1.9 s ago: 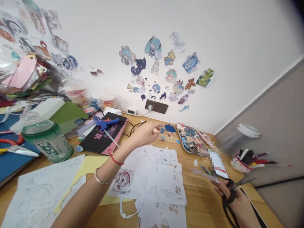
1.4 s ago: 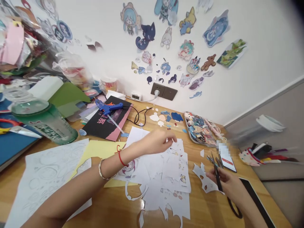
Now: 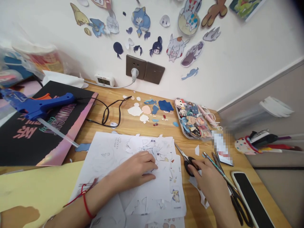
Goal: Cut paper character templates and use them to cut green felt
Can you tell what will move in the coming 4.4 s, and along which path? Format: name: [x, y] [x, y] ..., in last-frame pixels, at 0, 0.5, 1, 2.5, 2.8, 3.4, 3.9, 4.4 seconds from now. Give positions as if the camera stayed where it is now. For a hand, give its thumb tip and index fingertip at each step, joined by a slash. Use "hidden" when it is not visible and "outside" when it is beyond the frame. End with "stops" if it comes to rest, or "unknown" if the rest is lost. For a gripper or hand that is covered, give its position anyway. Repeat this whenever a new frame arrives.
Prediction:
angular white paper piece: [151, 177] [156, 172] [149, 185] [159, 201] [147, 206] outside stops
left hand: [155, 175]/[158, 173] [155, 175]/[162, 164] [155, 191]/[160, 174] [150, 171]/[132, 181] [147, 169]/[131, 182] [133, 144]/[134, 142] [126, 144]/[127, 132] [134, 132]/[134, 129]
right hand: [190, 164]/[190, 162] [163, 179]/[161, 181] [156, 184]/[146, 182] [178, 180]/[173, 180] [169, 174]/[167, 172] [160, 174]/[159, 162] [142, 159]/[145, 141] [147, 154]/[145, 136]

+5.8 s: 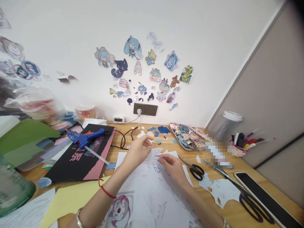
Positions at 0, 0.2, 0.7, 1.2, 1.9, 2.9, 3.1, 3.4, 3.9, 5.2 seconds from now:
left hand: [148, 149]/[153, 141] [149, 149]/[151, 142] [152, 143]/[150, 143] [139, 154]/[137, 152] [149, 154]/[148, 152] [157, 165]/[165, 160] [156, 160]/[162, 154] [150, 152]/[154, 148] [152, 159]/[156, 159] [151, 161]/[149, 161]
right hand: [160, 158]/[158, 157] [161, 157]/[160, 157] [165, 155]/[162, 156] [173, 162]/[171, 154] [170, 168]/[165, 157] [173, 166]/[168, 158] [173, 163]/[169, 158] [175, 158]/[172, 155] [176, 160]/[172, 155] [176, 161]/[172, 156]

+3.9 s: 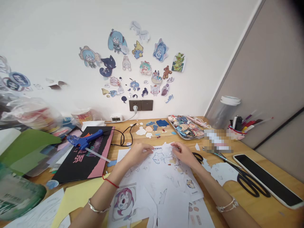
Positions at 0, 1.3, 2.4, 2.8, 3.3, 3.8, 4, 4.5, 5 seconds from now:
left hand: [151, 151]/[155, 152] [150, 153]/[148, 154] [157, 155]/[161, 154] [158, 154]/[161, 153] [158, 152]/[160, 153] [160, 151]/[160, 154] [160, 152]/[161, 155] [160, 151]/[162, 154] [156, 149]/[155, 153]
right hand: [175, 150]/[171, 145] [175, 151]/[171, 147] [163, 153]/[162, 156] [164, 151]/[162, 154] [164, 151]/[162, 154] [164, 151]/[162, 154] [164, 150]/[162, 152] [166, 148]/[163, 151] [169, 146]/[165, 148]

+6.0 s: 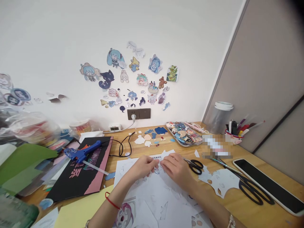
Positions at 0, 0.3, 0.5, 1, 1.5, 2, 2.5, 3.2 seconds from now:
white paper character template: hidden [148, 155] [148, 154] [148, 154] [149, 154] [147, 152] [148, 153] [151, 174]
left hand: [158, 160]/[155, 169] [147, 159]/[145, 160] [142, 162]/[140, 162] [152, 155]/[150, 157] [147, 151]/[147, 154] [145, 149]/[144, 151] [146, 150]/[145, 152] [160, 158]/[149, 165]
right hand: [163, 163]/[160, 165] [166, 163]/[166, 152] [166, 165]/[167, 152] [166, 160]/[166, 150] [168, 170]/[166, 164] [170, 167]/[167, 161] [166, 166]/[164, 167] [168, 158]/[167, 160]

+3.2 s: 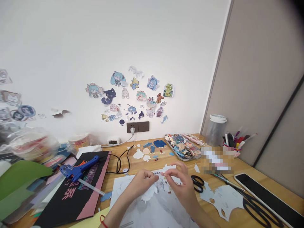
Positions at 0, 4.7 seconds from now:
white paper character template: [149, 193] [170, 163]
left hand: [159, 174]/[147, 182] [160, 169]/[159, 173]
right hand: [166, 174]/[165, 176] [172, 170]/[169, 167]

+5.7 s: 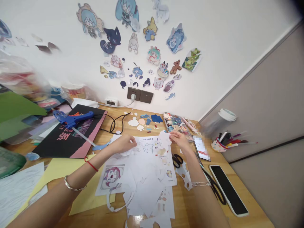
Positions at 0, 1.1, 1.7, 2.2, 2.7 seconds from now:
angular white paper piece: [148, 195] [148, 195] [148, 195] [139, 202] [151, 187]
white paper character template: [164, 137] [155, 134] stops
white paper offcut with thin loop: [121, 195] [121, 195] [121, 195] [121, 195] [137, 188]
left hand: [137, 144]/[135, 146] [136, 161]/[134, 167] [130, 160]/[127, 164] [123, 163]/[127, 159] [111, 162]/[115, 159]
right hand: [170, 134]/[169, 134] [166, 173]/[165, 175] [192, 160]/[192, 156] outside/[132, 189] [162, 193]/[152, 178]

